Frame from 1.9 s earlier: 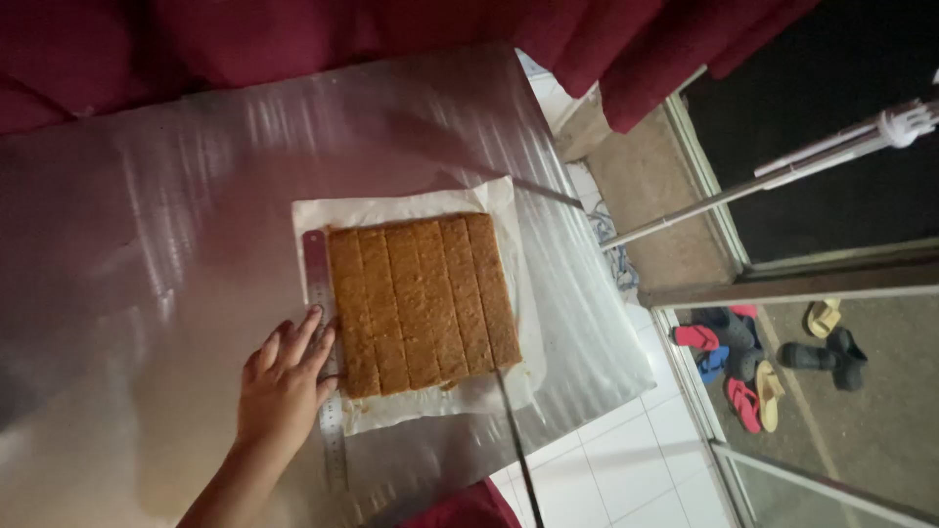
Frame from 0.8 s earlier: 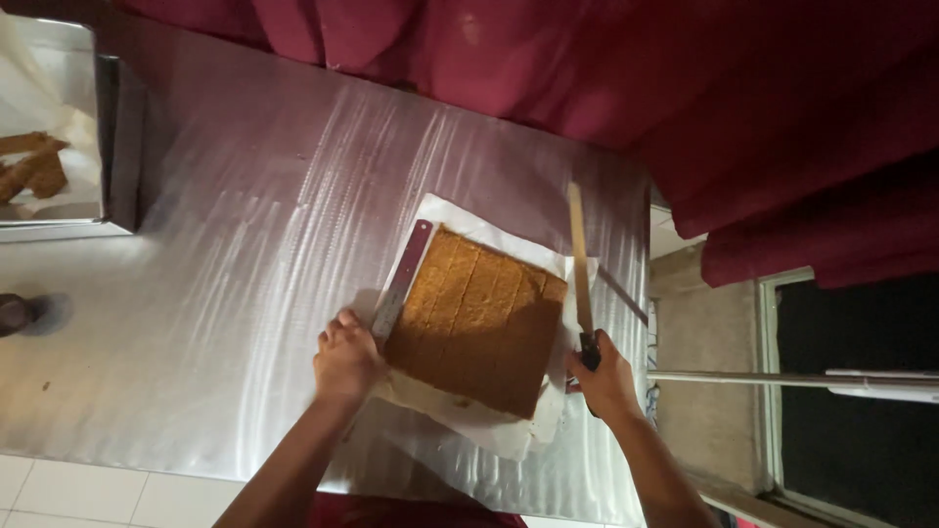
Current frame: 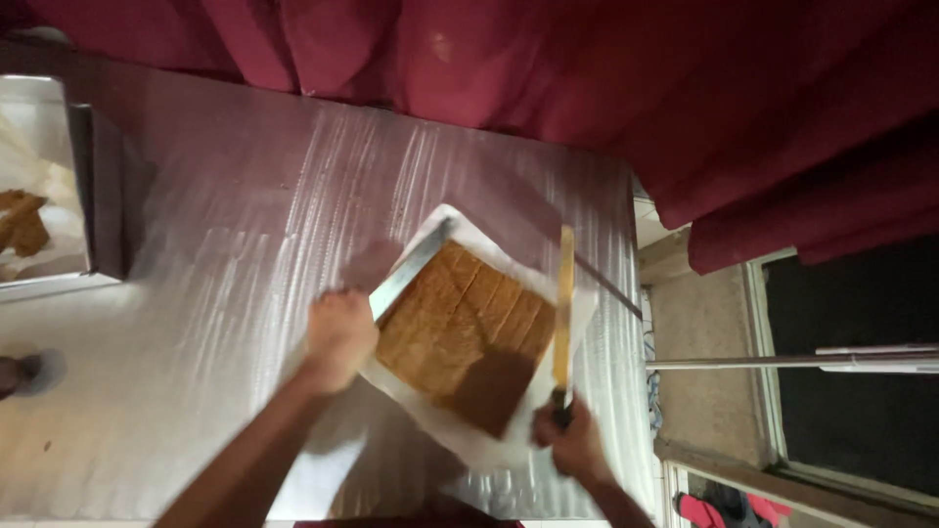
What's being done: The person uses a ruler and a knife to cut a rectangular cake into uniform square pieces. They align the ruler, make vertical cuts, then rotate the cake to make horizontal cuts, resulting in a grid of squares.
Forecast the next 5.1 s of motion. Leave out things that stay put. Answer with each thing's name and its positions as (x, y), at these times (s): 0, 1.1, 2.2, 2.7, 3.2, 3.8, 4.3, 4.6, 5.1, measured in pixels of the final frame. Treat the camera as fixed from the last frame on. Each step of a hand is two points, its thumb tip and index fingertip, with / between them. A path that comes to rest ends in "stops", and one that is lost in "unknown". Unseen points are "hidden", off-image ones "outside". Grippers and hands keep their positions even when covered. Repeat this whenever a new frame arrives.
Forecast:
brown rectangular cake: (467, 334) (424, 317) stops
white parchment paper: (469, 337) (424, 324) stops
steel ruler: (376, 304) (395, 225) stops
long knife with black handle: (563, 334) (510, 370) (499, 361) (502, 360) (498, 353) (500, 359) (501, 403) (493, 401) (508, 384)
left hand: (362, 317)/(363, 314) (350, 323)/(332, 283) (345, 272)/(337, 243) (352, 280)/(334, 244) (354, 271)/(343, 238) (361, 278)/(351, 241) (325, 353)/(319, 314) (341, 347)/(335, 311) (346, 286)/(338, 255)
right hand: (536, 416)/(546, 405) (499, 438)/(509, 412) (495, 422)/(510, 377) (497, 424)/(510, 383) (491, 420)/(508, 374) (494, 423)/(508, 379) (495, 467)/(510, 423) (485, 464)/(501, 420) (508, 441)/(522, 400)

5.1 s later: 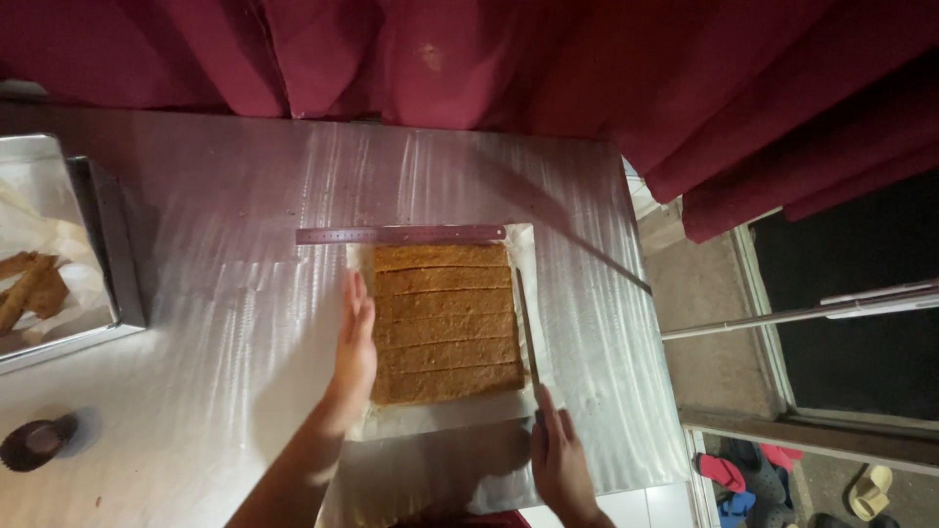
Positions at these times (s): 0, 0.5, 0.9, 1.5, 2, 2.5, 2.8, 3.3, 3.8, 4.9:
long knife with black handle: (533, 373) (551, 291) (465, 232) (470, 242) (475, 245) (543, 285) (522, 341) (521, 344) (518, 343) (569, 338)
left hand: (363, 303)/(348, 272) (405, 280)/(395, 237) (418, 430)/(350, 338) (417, 400)/(353, 332) (417, 403)/(366, 332) (374, 288)/(356, 256) (367, 279)/(357, 248) (377, 280)/(361, 247) (382, 268)/(368, 241) (356, 235)/(342, 195)
right hand: (541, 427)/(548, 386) (598, 318)/(584, 292) (532, 235)/(501, 223) (529, 244)/(503, 234) (538, 246)/(512, 239) (556, 337)/(558, 309) (528, 403)/(539, 362) (522, 411)/(531, 377) (522, 414)/(531, 373) (554, 405)/(567, 372)

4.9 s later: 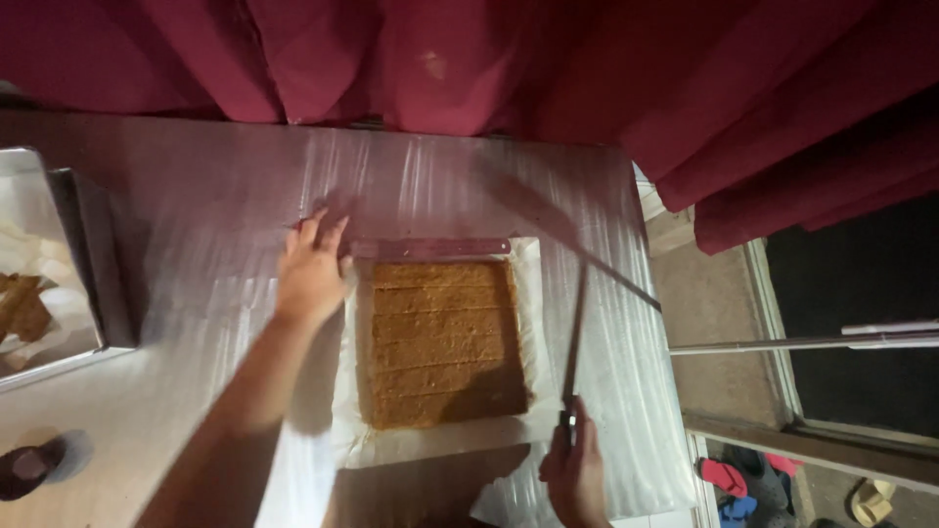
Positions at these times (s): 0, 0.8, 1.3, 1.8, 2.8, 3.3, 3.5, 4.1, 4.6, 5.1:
steel ruler: (401, 248) (467, 339) (457, 339) (460, 335) stops
long knife with black handle: (572, 361) (633, 302) (614, 291) (627, 292) (624, 288) (624, 289) (622, 290) (622, 291) (578, 410) (481, 441)
left hand: (351, 258)/(337, 216) (398, 346)/(401, 344) (375, 352)/(373, 326) (378, 344)/(361, 321) (377, 344)/(360, 324) (375, 343)/(360, 325) (376, 342)/(360, 325) (374, 343)/(359, 325) stops
right hand: (558, 431)/(571, 397) (582, 343)/(588, 341) (567, 323)/(587, 325) (580, 317)/(600, 322) (578, 316)/(598, 321) (579, 316)/(597, 321) (579, 315)/(596, 321) (580, 317)/(593, 321) (570, 458)/(580, 441) (489, 521)/(496, 481)

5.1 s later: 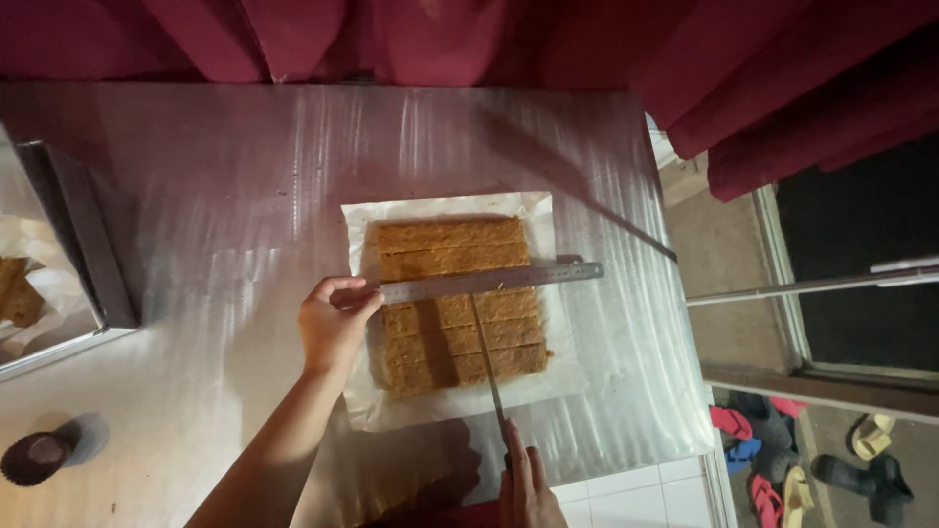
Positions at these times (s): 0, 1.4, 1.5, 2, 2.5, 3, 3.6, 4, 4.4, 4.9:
right hand: (505, 471)/(511, 433) (486, 480)/(493, 440) (484, 480)/(494, 434) (483, 478)/(492, 436) (481, 477)/(495, 435) (478, 485)/(496, 441) (489, 492)/(505, 458) (487, 492)/(505, 446) (491, 482)/(504, 442) (489, 490)/(503, 459)

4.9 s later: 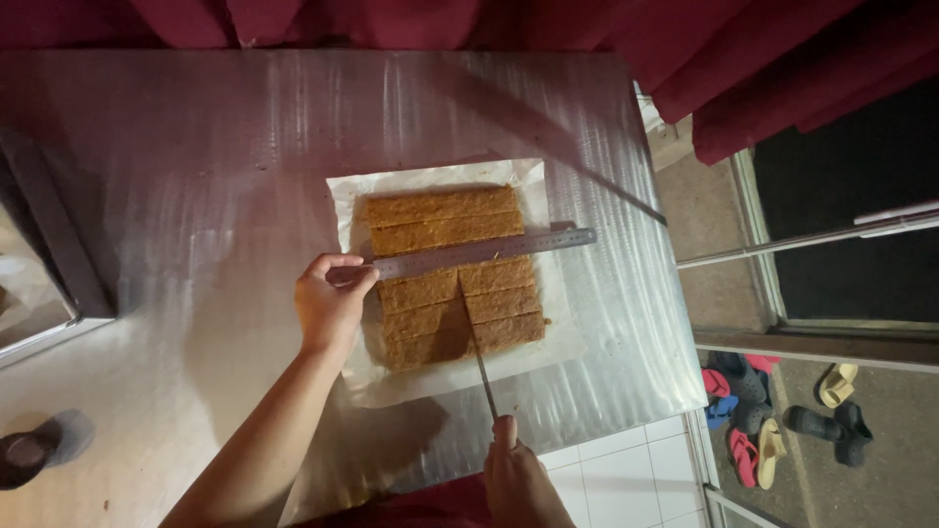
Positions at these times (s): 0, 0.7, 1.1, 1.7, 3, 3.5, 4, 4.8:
long knife with black handle: (484, 375) (480, 379) (478, 377) (481, 378) (489, 410) (529, 416) (568, 422) (474, 391)
left hand: (374, 271)/(361, 263) (373, 273)/(361, 265) (375, 274)/(361, 265) (376, 275)/(362, 266) (470, 362)/(454, 312) (481, 359)/(463, 305) (504, 353)/(494, 294) (413, 381)/(364, 324)
right hand: (492, 461)/(503, 430) (484, 466)/(492, 447) (483, 440)/(495, 433) (485, 449)/(501, 431) (498, 477)/(513, 449) unknown

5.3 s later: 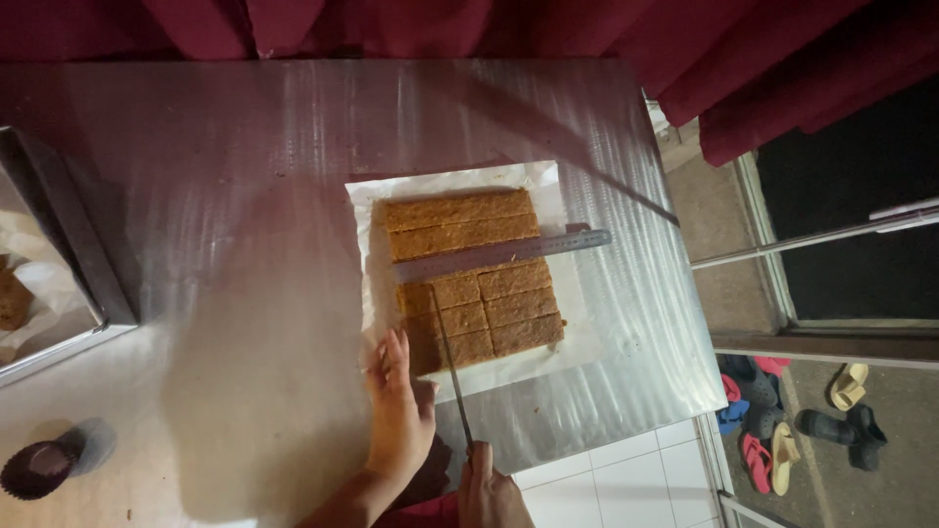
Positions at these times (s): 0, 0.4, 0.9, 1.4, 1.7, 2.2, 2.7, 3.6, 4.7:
left hand: (432, 384)/(388, 332) (432, 389)/(391, 331) (433, 387)/(391, 330) (432, 388)/(394, 330) (432, 388)/(394, 330) (429, 387)/(393, 330) (432, 384)/(396, 331) (441, 377)/(398, 327) (444, 376)/(401, 316)

